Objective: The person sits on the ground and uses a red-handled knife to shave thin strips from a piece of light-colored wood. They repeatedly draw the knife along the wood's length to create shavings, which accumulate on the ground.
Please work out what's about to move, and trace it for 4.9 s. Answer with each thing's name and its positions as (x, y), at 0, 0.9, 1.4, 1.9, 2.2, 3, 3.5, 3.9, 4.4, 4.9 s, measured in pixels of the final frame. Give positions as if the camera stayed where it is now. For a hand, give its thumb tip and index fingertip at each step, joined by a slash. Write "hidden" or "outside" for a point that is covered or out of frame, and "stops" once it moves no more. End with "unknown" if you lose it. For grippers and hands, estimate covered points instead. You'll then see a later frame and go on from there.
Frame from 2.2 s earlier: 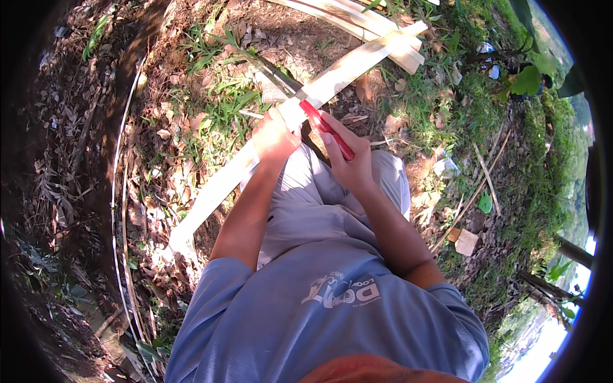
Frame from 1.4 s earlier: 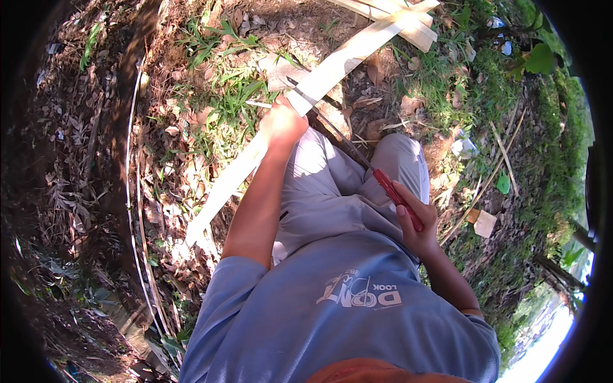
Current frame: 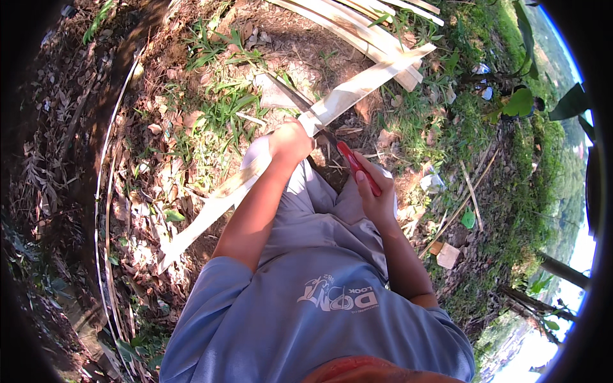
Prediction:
flat gray stone: (278, 92) (278, 92) (278, 92) (278, 92) (265, 85) (231, 80) (330, 24) (325, 29) (316, 28) (316, 28)
left hand: (309, 138)/(291, 128) (308, 144)/(288, 132) (305, 143)/(290, 129) (281, 115)/(288, 88) (273, 110)/(278, 89) (231, 101)/(218, 82) (307, 36)/(309, 9) (310, 45)/(320, 24) (344, 48)/(356, 27) (346, 51)/(355, 29)
right hand: (358, 173)/(357, 155) (351, 160)/(350, 142) (352, 173)/(353, 155) (352, 171)/(352, 155) (350, 169)/(349, 153) (344, 174)/(344, 158) (341, 174)/(343, 156) (339, 174)/(343, 155) (338, 177)/(340, 156) (338, 180)/(341, 155)

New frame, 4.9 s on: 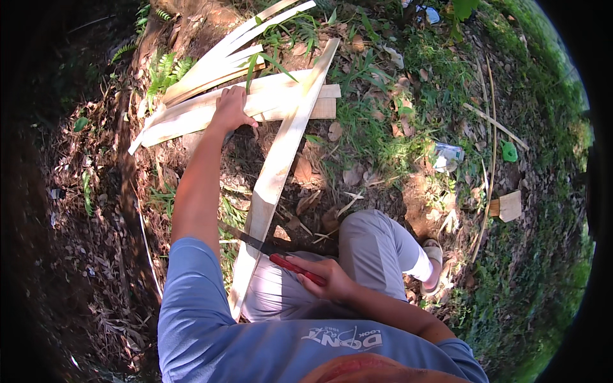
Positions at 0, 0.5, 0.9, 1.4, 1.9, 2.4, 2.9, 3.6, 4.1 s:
red-handled saw knife: (265, 250) (269, 249) (270, 250) (271, 246) (271, 243) (250, 250) (246, 233) (256, 245) (245, 245)
long pale wood strip: (252, 241) (252, 241) (252, 241) (252, 241) (277, 225) (258, 214) (234, 239) (247, 268) (251, 244)
shorter tapered pale wood slat: (245, 103) (275, 110) (280, 108) (287, 108) (290, 113) stops
left hand: (255, 126)/(244, 99) (298, 130)/(289, 99) (307, 126)/(297, 98) (313, 116)/(303, 87) (330, 184)/(308, 152) (288, 151)/(264, 142) (209, 216)/(185, 215) (256, 276)/(237, 266) (264, 246)/(251, 237)
right hand: (302, 278)/(290, 257) (300, 288)/(288, 261) (302, 288)/(291, 262) (304, 282)/(293, 258) (301, 275)/(293, 252) (291, 276)/(275, 254) (280, 251)/(269, 233) (294, 260)/(285, 244) (281, 260)/(271, 244)

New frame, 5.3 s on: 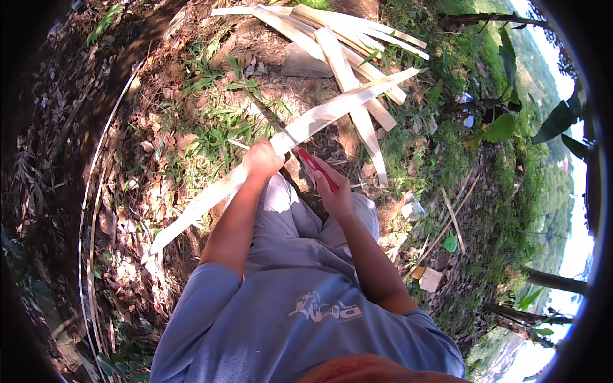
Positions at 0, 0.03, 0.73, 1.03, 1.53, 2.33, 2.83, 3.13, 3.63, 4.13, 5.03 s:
red-handled saw knife: (293, 146) (293, 145) (305, 160) (307, 170) (307, 165) (306, 155) (322, 179) (364, 221) (295, 142) (363, 224) (357, 225)
long pale wood strip: (270, 150) (270, 151) (277, 166) (275, 166) (276, 167) (279, 166) (276, 166) (278, 165) (276, 164) stops
left hand: (280, 157)/(264, 148) (279, 157)/(264, 148) (294, 175)/(275, 167) (287, 175)/(276, 166) (289, 173)/(278, 164) (289, 174)/(277, 163) (288, 173)/(279, 169) (289, 173)/(280, 167) (289, 172)/(279, 165) (294, 175)/(279, 167) (287, 173)/(276, 162)
right hand: (316, 173)/(315, 159) (316, 174)/(315, 159) (327, 194)/(327, 175) (329, 203)/(330, 185) (330, 200)/(330, 179) (330, 182)/(328, 166) (349, 208)/(346, 193) (391, 254)/(390, 236) (315, 168)/(314, 154) (389, 257)/(388, 239) (377, 257)/(374, 240)

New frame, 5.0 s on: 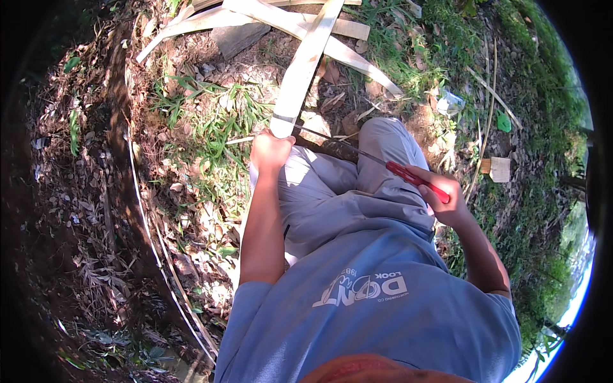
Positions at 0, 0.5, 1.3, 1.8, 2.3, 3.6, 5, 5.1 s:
red-handled saw knife: (377, 160) (261, 114) (313, 130) (287, 109) (329, 117) (276, 104) (365, 120) (361, 116)
long pale wood strip: (275, 142) (272, 140) (278, 138) (280, 136) (286, 139) (287, 121) (282, 141) (284, 140)
left hand: (290, 140)/(276, 135) (292, 137)/(274, 136) (290, 136)/(281, 134) (293, 135)/(286, 136) (301, 130)/(293, 132) (309, 109)/(303, 111) (310, 131)/(299, 130) (309, 129)/(300, 129)
right hand: (415, 187)/(404, 167) (296, 137)/(288, 119) (358, 145)/(348, 128) (334, 124)/(323, 110) (350, 124)/(341, 110) (320, 106)/(312, 94) (363, 117)/(354, 102) (362, 115)/(353, 101)

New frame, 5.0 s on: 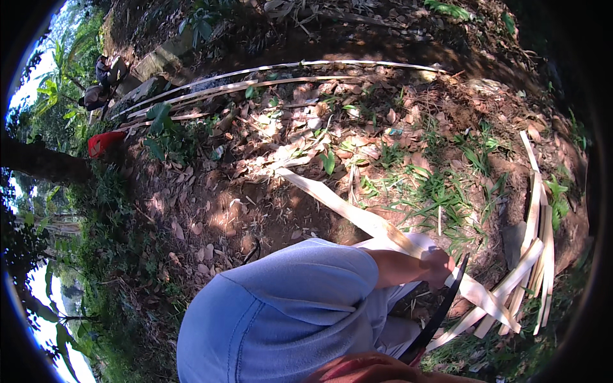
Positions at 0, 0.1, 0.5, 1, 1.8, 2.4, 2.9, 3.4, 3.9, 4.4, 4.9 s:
red-handled saw knife: (428, 333) (432, 331) (466, 267) (429, 337) (459, 282) (440, 315) (461, 272) (461, 278) (461, 278) (460, 274) (451, 297)
left hand: (432, 290)/(435, 280) (435, 289)/(436, 281) (435, 285)/(440, 272) (438, 285)/(442, 273) (438, 285)/(441, 277) (435, 288)/(438, 279) (435, 282)/(435, 277) (434, 293)/(435, 278) (434, 278)/(436, 264) stops
right hand: (433, 334)/(442, 326) (434, 333)/(443, 326) (457, 296)/(464, 289) (430, 335)/(439, 327) (447, 312)/(455, 305) (437, 328)/(446, 322) (451, 303)/(458, 295) (449, 305)/(459, 299) (446, 302)/(457, 297) (444, 302)/(454, 295) (436, 328)/(445, 321)

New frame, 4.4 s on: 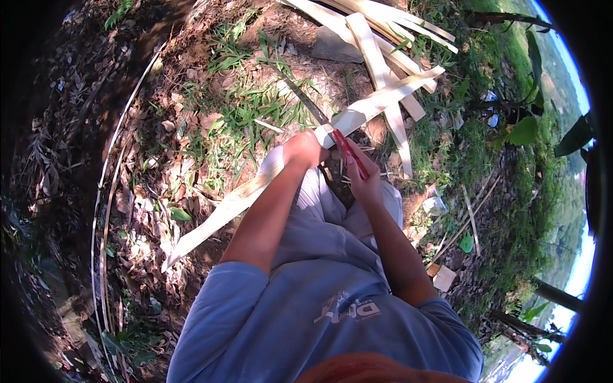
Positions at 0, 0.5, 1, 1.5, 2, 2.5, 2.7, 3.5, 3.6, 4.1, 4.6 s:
red-handled saw knife: (329, 127) (349, 147) (382, 186) (331, 128) (385, 185) (329, 126) (358, 162) (327, 124) (333, 128) (404, 190) (390, 183)
right hand: (350, 157)/(350, 141) (376, 177)/(374, 162) (407, 216)/(405, 198) (355, 156)/(354, 141) (408, 215)/(408, 197) (354, 151)/(353, 138) (380, 193)/(380, 177) (350, 145)/(349, 132) (358, 154)/(356, 141) (435, 223)/(432, 204) (423, 213)/(422, 194)

